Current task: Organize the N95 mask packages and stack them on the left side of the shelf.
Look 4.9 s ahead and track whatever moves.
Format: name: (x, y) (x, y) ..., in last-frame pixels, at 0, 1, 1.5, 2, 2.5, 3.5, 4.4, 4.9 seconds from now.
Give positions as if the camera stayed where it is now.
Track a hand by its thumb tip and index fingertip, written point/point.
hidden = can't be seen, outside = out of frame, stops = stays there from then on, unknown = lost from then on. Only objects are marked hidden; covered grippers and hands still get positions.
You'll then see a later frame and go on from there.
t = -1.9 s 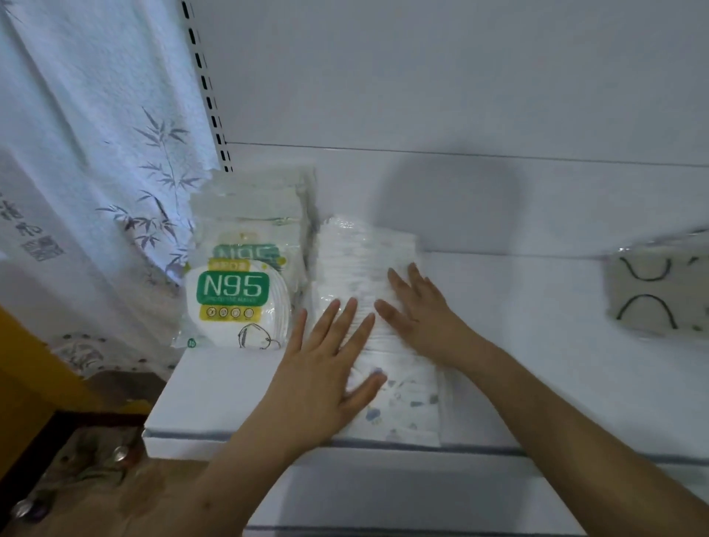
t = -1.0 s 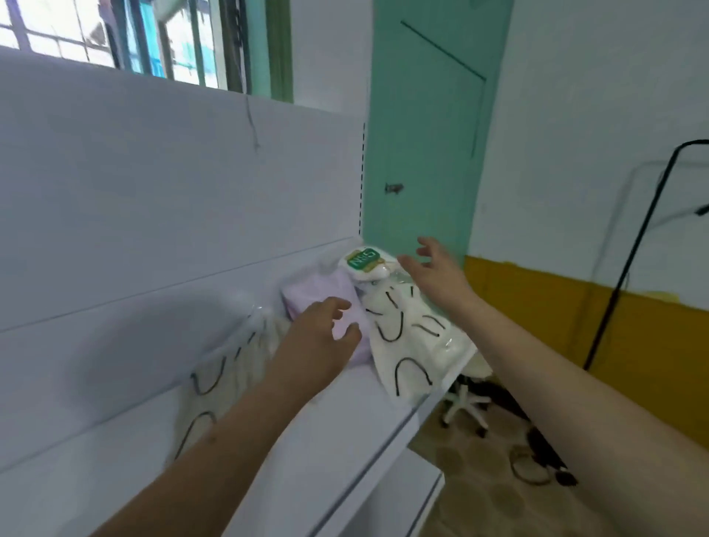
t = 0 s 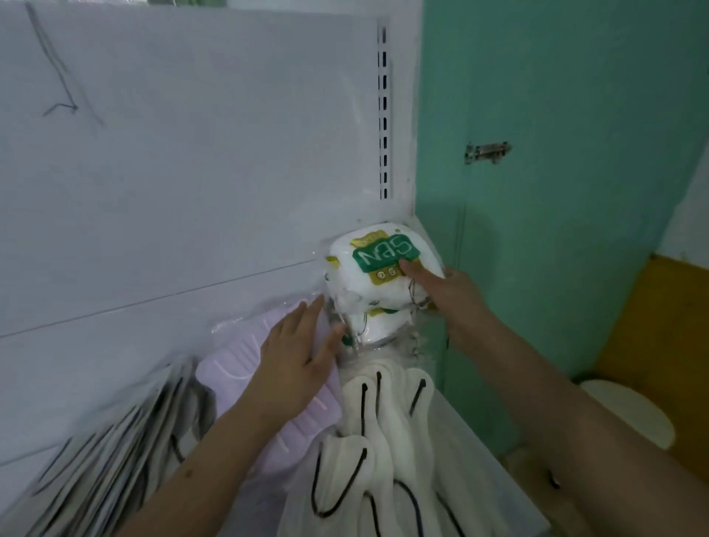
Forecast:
bunch of N95 mask packages: (382, 272) (182, 310) outside hidden hidden hidden hidden hidden
left hand: (339, 330)/(324, 297) (92, 358)/(133, 338) outside unknown
right hand: (398, 262)/(404, 269) (217, 307)/(215, 290) outside unknown

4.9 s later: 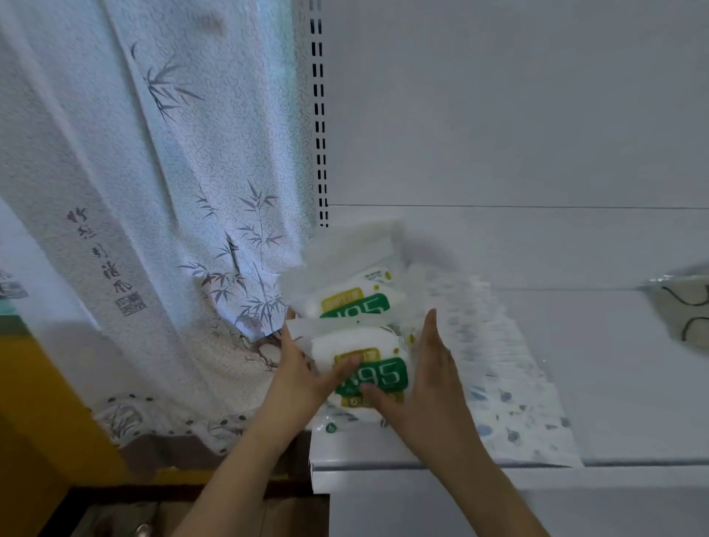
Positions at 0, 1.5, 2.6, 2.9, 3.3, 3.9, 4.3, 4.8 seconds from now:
bunch of N95 mask packages: (359, 360) (379, 383) (365, 390) stops
left hand: (357, 365)/(325, 318) (389, 387)/(319, 323) (516, 313)/(494, 263) outside outside outside outside outside
right hand: (357, 382)/(438, 305) (444, 365)/(458, 324) (623, 248)/(656, 211) outside outside outside outside outside

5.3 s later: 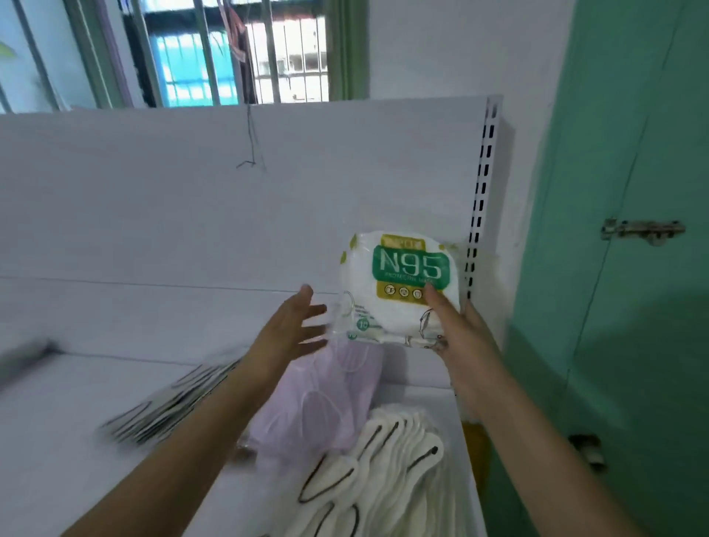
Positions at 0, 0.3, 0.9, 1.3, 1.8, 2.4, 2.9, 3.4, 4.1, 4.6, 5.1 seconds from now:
N95 mask package: (404, 282) (228, 322) outside outside outside outside outside outside outside stops
left hand: (317, 283)/(323, 292) (214, 330)/(223, 319) outside outside outside outside outside outside outside outside outside
right hand: (422, 291)/(423, 279) (235, 334)/(247, 287) outside outside/(17, 357) outside outside/(42, 359) outside outside outside outside outside/(12, 338)

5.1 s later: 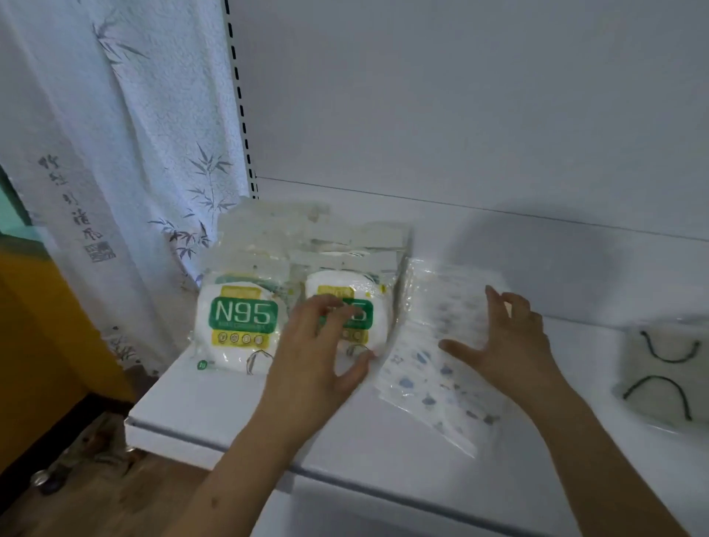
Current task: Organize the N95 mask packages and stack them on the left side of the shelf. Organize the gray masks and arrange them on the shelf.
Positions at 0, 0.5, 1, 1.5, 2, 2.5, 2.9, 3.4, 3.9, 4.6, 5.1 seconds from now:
stack of white patterned masks: (443, 349) (461, 338) (477, 351) (474, 372) (466, 380) (456, 375) (442, 365) stops
stack of gray masks with black ear loops: (667, 374) (667, 374) (667, 374) (667, 374) (667, 374) (667, 374) (667, 374) (667, 374) outside outside (686, 393)
left hand: (368, 349)/(355, 304) (477, 389)/(461, 335) (493, 387)/(478, 336) (464, 371)/(437, 316) (448, 392)/(423, 336) (424, 358)/(380, 302) (631, 390)/(602, 319) outside outside outside (690, 383)/(660, 362)
right hand: (439, 339)/(488, 281) (500, 288)/(539, 289) (483, 284)/(489, 299) (446, 316)/(439, 283) (434, 340)/(429, 305) (493, 285)/(501, 288) (703, 261)/outside outside outside outside outside

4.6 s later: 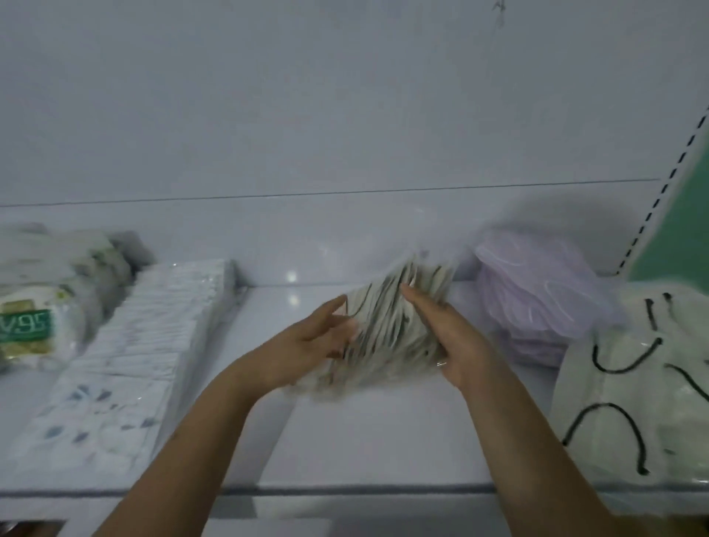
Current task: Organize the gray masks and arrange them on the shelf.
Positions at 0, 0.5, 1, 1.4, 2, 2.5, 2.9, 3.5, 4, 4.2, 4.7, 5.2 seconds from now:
stack of gray masks with black ear loops: (382, 327) (373, 325) (350, 303) (372, 314) (358, 301) (367, 301) (335, 309) (345, 363) (351, 360) (349, 340) (345, 359) (348, 371)
left hand: (361, 330)/(358, 299) (334, 315)/(335, 303) (349, 310)/(308, 291) (372, 348)/(309, 276) (357, 372)/(329, 302) (366, 353)/(338, 279) (324, 341)/(329, 246) (302, 380)/(292, 278) (316, 384)/(287, 309) (310, 389)/(266, 299) (297, 407)/(277, 320) (291, 419)/(283, 326)
right hand: (396, 280)/(399, 291) (363, 301)/(387, 298) (379, 284)/(374, 272) (361, 314)/(374, 281) (343, 349)/(340, 311) (353, 321)/(346, 306) (378, 301)/(461, 218) (369, 391)/(365, 321) (390, 385)/(399, 319) (395, 378)/(402, 307) (396, 401)/(387, 338) (402, 408)/(396, 329)

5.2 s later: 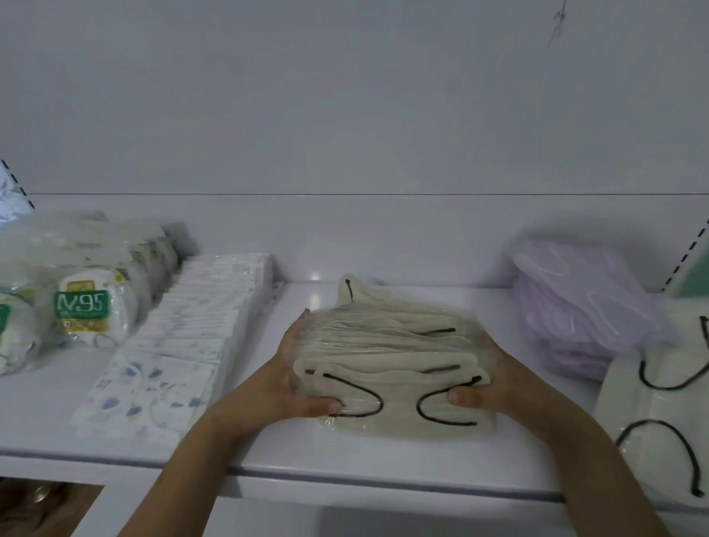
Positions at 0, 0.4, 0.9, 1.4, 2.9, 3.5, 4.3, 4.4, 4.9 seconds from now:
stack of gray masks with black ear loops: (392, 365) (393, 378) (398, 386) (362, 326) (326, 362) (323, 368) (287, 355) stops
left hand: (330, 409)/(326, 319) (340, 420)/(318, 309) (344, 401)/(337, 331) (320, 342)/(312, 291) (302, 400)/(309, 354) (302, 396)/(305, 355) (170, 363)/(190, 319) (177, 359)/(187, 314) (467, 391)/(471, 357)
right hand: (446, 406)/(437, 329) (440, 407)/(421, 361) (446, 405)/(418, 362) (395, 334)/(409, 274) (299, 303)/(321, 274) (295, 305)/(311, 285) (300, 355)/(351, 313) (298, 347)/(344, 308) (546, 260)/(572, 230)

